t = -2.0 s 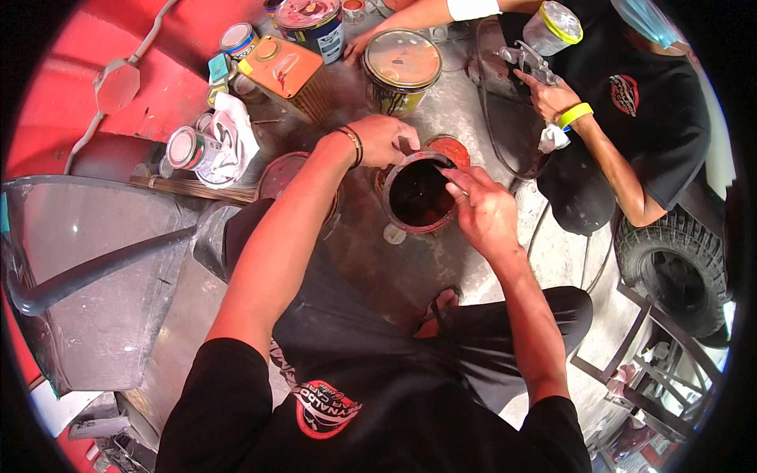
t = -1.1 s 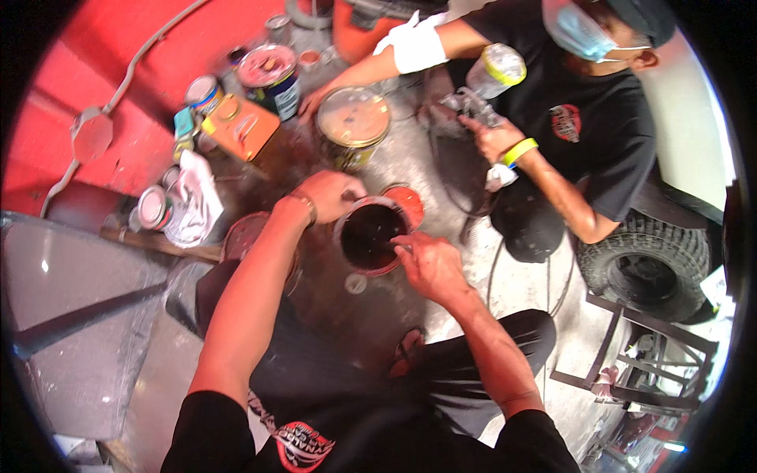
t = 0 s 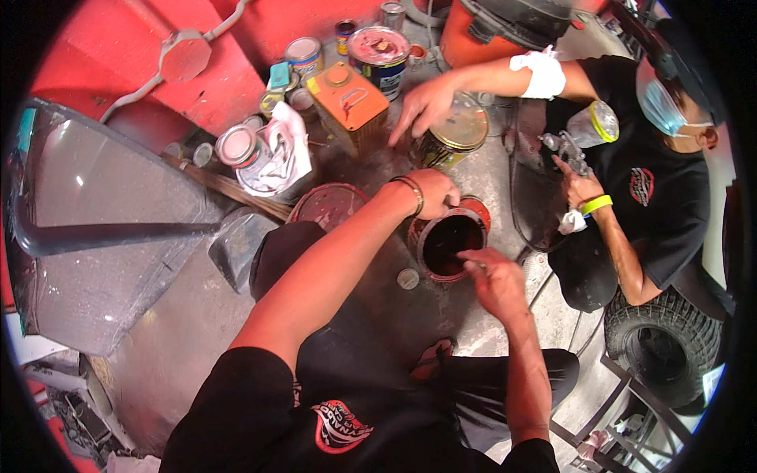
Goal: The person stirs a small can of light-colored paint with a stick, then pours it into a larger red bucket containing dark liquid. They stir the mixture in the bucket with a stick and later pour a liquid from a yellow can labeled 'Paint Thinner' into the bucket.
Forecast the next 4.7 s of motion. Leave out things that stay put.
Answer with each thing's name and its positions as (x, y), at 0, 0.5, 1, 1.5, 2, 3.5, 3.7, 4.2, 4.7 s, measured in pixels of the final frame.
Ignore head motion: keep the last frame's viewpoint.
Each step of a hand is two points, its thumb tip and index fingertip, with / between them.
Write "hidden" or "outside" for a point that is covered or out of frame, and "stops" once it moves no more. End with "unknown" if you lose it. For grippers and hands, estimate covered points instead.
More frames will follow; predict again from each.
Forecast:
flat paint stirring stick: (460, 257) (458, 255) (465, 253) (467, 235) (468, 246) (482, 230) (482, 230) (484, 246) (462, 232)
open mixing can of dark red paint: (450, 244) (449, 241) (443, 231) (442, 235) (446, 251) (436, 216) (436, 216) (436, 216) (446, 242)
left hand: (443, 213)/(453, 204) (443, 209)/(450, 200) (432, 194)/(438, 189) (430, 202)/(438, 196) (441, 222)/(444, 214) (392, 165)/(397, 162) (389, 156)/(393, 156) (409, 175)/(416, 173) (438, 208)/(439, 203)
right hand: (469, 263)/(464, 254) (468, 258)/(463, 250) (478, 258)/(475, 250) (476, 254)/(470, 241) (481, 269)/(475, 256) (541, 278)/(529, 266) (539, 278)/(528, 268) (523, 263)/(514, 255) (470, 255)/(464, 240)

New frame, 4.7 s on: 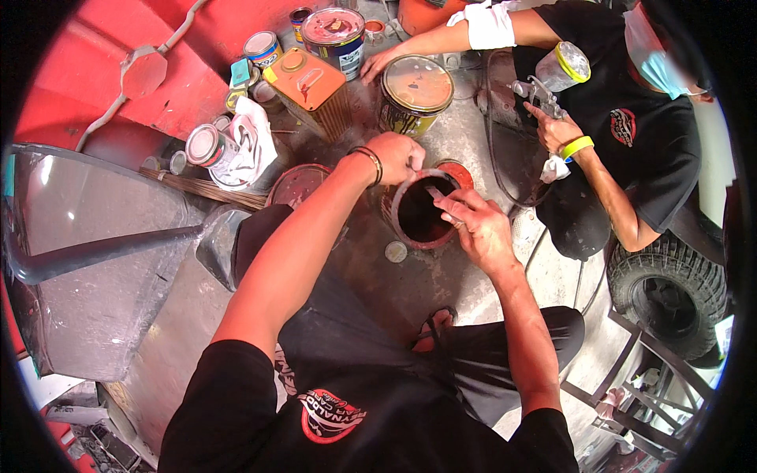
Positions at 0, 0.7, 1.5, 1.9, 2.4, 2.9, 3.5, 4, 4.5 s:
flat paint stirring stick: (436, 195) (466, 221) (458, 200) (465, 197) (453, 208) (449, 196) (461, 206) (427, 216) (433, 200)
open mixing can of dark red paint: (426, 209) (435, 210) (410, 184) (410, 184) (413, 182) (424, 203) (432, 217) (428, 213) (426, 211)
left hand: (411, 176)/(411, 170) (421, 186)/(419, 177) (377, 141)/(383, 139) (355, 123)/(357, 125) (396, 150)/(400, 148) (418, 167)/(420, 164) (427, 186)/(432, 176) (423, 183)/(428, 172) (420, 178)/(426, 168)
right hand: (449, 218)/(439, 202) (482, 222)/(475, 219) (521, 238)/(508, 229) (528, 243)/(515, 232) (456, 213)/(454, 205) (451, 202)/(451, 194) (463, 214)/(461, 204) (440, 219)/(440, 212) (441, 209)/(438, 199)

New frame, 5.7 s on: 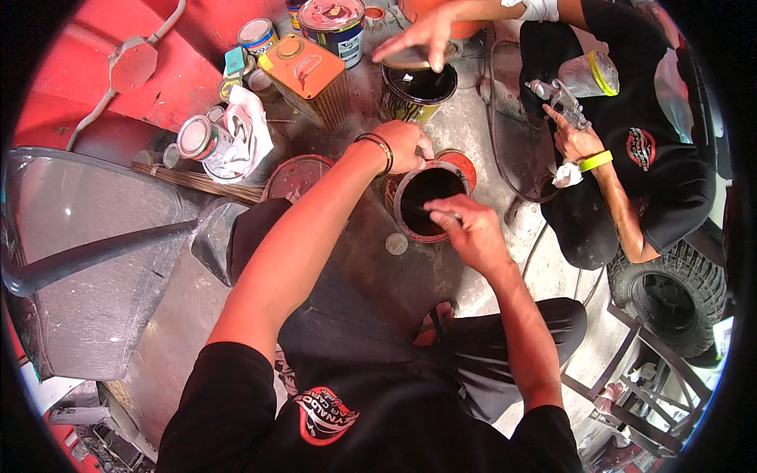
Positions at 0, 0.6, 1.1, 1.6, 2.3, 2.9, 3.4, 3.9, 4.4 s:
flat paint stirring stick: (431, 209) (435, 207) (459, 207) (444, 215) (434, 217) (448, 217) (459, 190) (447, 190) (441, 208)
right hand: (438, 215)/(434, 205) (442, 214)/(437, 205) (459, 214)/(459, 205) (450, 218)/(448, 210) (443, 221)/(440, 211) (454, 217)/(452, 209) (461, 196)/(460, 187) (454, 211)/(449, 201) (457, 217)/(445, 210)

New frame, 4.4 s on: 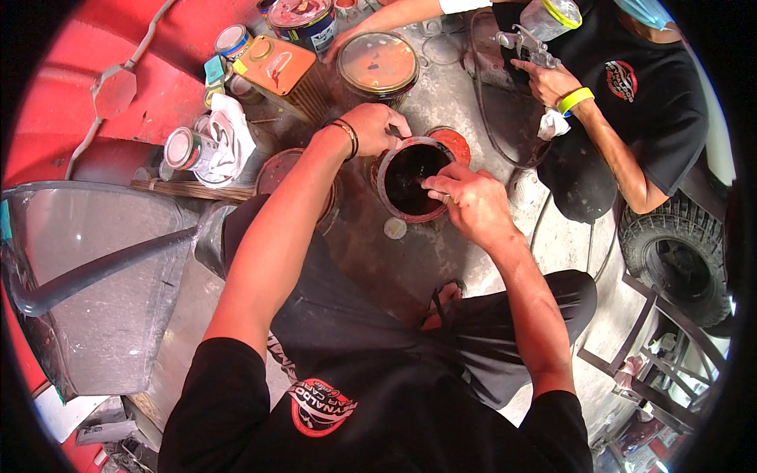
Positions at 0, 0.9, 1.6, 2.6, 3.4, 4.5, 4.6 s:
flat paint stirring stick: (426, 183) (419, 198) (429, 190) (448, 186) (432, 196) (463, 182) (478, 195)
open mixing can of dark red paint: (415, 179) (420, 179) (418, 177) (417, 178) (420, 176) (417, 162) (411, 158)
left hand: (399, 145)/(408, 138) (403, 144)/(410, 136) (399, 146)/(405, 138) (398, 142)/(407, 134) (399, 142)/(407, 135) (391, 129)/(397, 125) (383, 126)/(391, 122)
right hand: (443, 191)/(430, 184) (427, 202)/(421, 191) (437, 194)/(431, 185) (450, 189)/(447, 181) (439, 195)/(436, 187) (497, 215)/(513, 226) (508, 228)/(524, 242)

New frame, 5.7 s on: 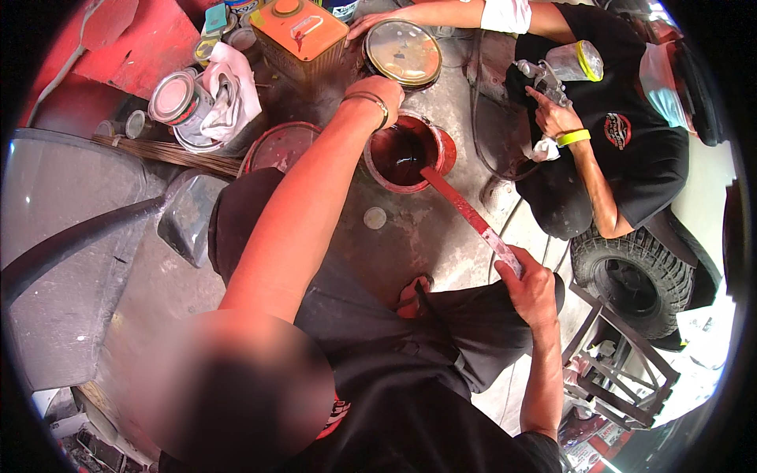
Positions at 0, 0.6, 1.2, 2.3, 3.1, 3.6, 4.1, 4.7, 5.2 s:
flat paint stirring stick: (471, 216) (431, 183) (443, 171) (453, 156) (440, 200) (453, 202) (466, 186) (429, 175) (416, 149)
open mixing can of dark red paint: (403, 151) (402, 151) (402, 150) (406, 151) (423, 177) (412, 163) (400, 153) stops
left hand: (381, 112)/(387, 108) (386, 111)/(388, 108) (375, 115)/(388, 110) (386, 114)/(390, 111) (419, 144)/(415, 133) (390, 128)/(397, 124) (378, 118)/(379, 114) (340, 104)/(324, 92) (332, 195)/(298, 115)
right hand: (499, 262)/(507, 245) (468, 210)/(469, 205) (488, 218)/(489, 196) (491, 184)/(494, 178) (452, 204)/(448, 200) (499, 256)/(493, 252) (510, 247)/(506, 242) (434, 180)/(440, 174) (413, 154)/(413, 148)

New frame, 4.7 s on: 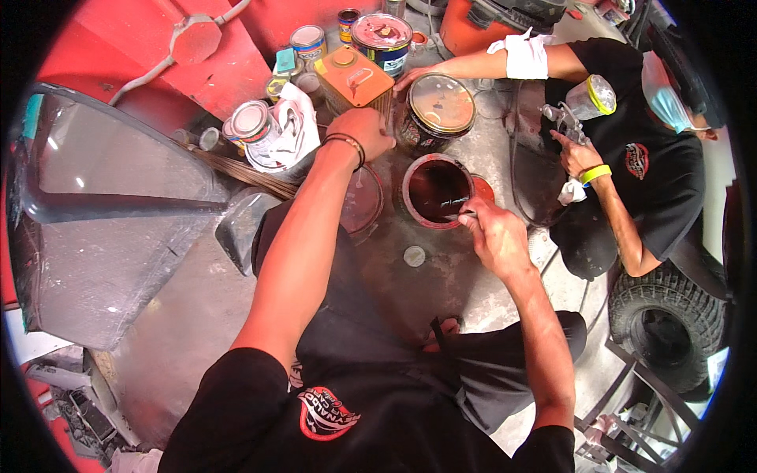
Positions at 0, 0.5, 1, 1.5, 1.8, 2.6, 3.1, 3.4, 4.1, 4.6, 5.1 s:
flat paint stirring stick: (461, 214) (452, 191) (450, 178) (433, 194) (441, 178) (457, 187) (458, 193) (464, 180) (462, 182) (456, 184) (471, 191)
round red-stained paint can lid: (352, 196) (352, 196) (352, 196) (352, 196) (352, 196) (339, 188) (345, 185) (291, 174) (406, 269) (397, 260) (397, 260)
left hand: (389, 147)/(377, 136) (376, 227)/(353, 155) (374, 229)/(345, 152) (368, 234)/(354, 156) (368, 233)/(366, 154) (371, 230)/(369, 159) (366, 221)/(368, 152) (317, 184)/(265, 137) (388, 242)/(399, 256) (332, 205)/(337, 214) (359, 211)/(340, 198)
right hand: (466, 219)/(471, 214) (449, 195)/(450, 191) (454, 181)/(450, 175) (428, 198)/(425, 193) (444, 181)/(440, 175) (461, 189)/(463, 185) (459, 190)/(460, 186) (475, 181)/(475, 178) (473, 173)/(474, 173) (461, 177)/(460, 174) (476, 185)/(474, 182)

